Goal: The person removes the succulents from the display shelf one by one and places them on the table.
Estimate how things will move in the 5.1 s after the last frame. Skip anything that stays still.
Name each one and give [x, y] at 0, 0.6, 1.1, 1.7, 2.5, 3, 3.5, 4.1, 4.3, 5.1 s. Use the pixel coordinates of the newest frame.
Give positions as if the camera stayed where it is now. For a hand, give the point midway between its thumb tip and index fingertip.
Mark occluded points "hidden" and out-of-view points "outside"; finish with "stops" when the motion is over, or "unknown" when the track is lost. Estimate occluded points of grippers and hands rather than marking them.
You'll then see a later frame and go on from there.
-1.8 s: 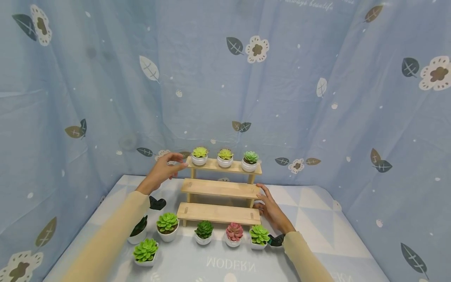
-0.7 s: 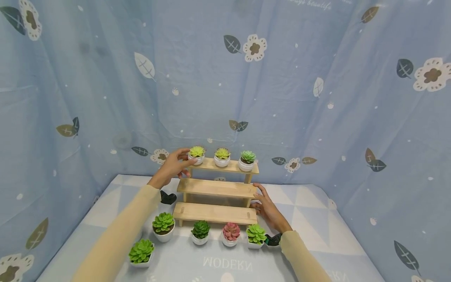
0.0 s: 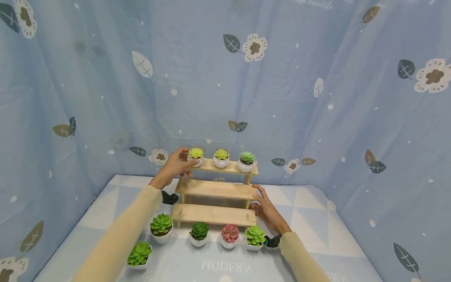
yellow-green succulent in round white pot: [196, 157] [194, 159] [193, 163] [188, 169] [178, 185] [172, 192] [168, 200] [168, 215] [167, 218] [166, 231]
left hand: [192, 154] [192, 157] [190, 161] [186, 168] [177, 183] [170, 190] [166, 198] [167, 213] [165, 217] [165, 231]

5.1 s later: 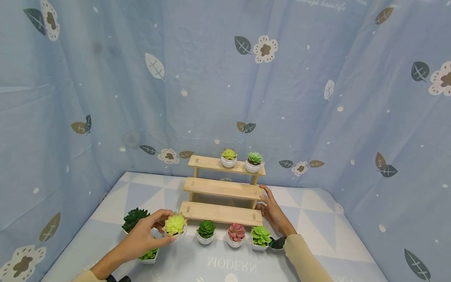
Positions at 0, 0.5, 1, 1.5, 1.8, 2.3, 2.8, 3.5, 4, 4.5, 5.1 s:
yellow-green succulent in round white pot: [175, 227] [173, 235] [179, 243] [181, 248] [182, 248] stops
left hand: [174, 227] [173, 234] [179, 242] [182, 248] [182, 248] [183, 254] [182, 254] [182, 250] [185, 233] [190, 194] [201, 169]

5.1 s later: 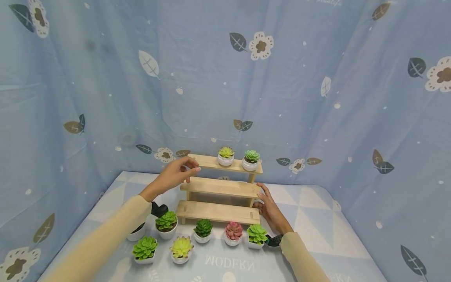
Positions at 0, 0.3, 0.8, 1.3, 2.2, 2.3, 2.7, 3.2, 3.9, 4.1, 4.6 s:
red-tipped yellow-green succulent in white pot: [225, 156] [225, 156] [225, 156] [226, 156] [225, 156] [225, 157] [225, 159] [220, 162] [218, 174] [217, 178] [216, 187]
left hand: [197, 168] [201, 161] [212, 156] [221, 155] [224, 155] [224, 155] [225, 158] [219, 161] [217, 174] [216, 177] [214, 186]

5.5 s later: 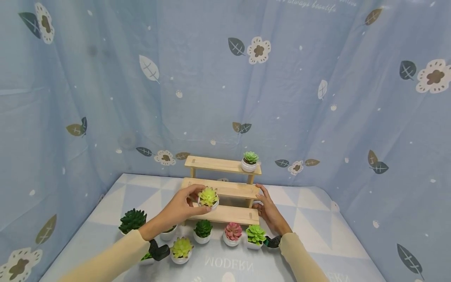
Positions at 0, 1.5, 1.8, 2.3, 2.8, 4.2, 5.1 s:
red-tipped yellow-green succulent in white pot: [208, 199] [210, 236] [212, 240] [216, 249] [218, 254] [215, 252] [215, 252]
left hand: [207, 198] [209, 235] [211, 239] [216, 249] [218, 255] [210, 257] [216, 237]

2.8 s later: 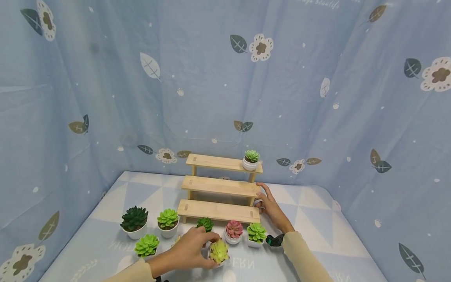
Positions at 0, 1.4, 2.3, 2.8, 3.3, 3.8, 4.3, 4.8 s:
left hand: [218, 254] [211, 255] [217, 235] [227, 214] [232, 189] [234, 171] [240, 163] [245, 158]

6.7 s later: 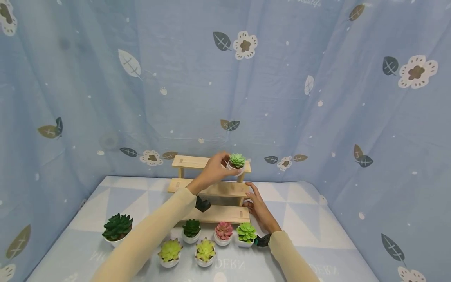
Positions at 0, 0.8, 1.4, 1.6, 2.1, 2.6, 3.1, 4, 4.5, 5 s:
mint-green succulent in round white pot: [236, 164] [236, 177] [235, 193] [234, 197] [232, 208] [229, 218] [229, 227] [232, 247] [232, 252] [232, 259]
left hand: [236, 167] [235, 181] [234, 194] [233, 198] [231, 209] [229, 217] [229, 225] [231, 246] [232, 253] [231, 259]

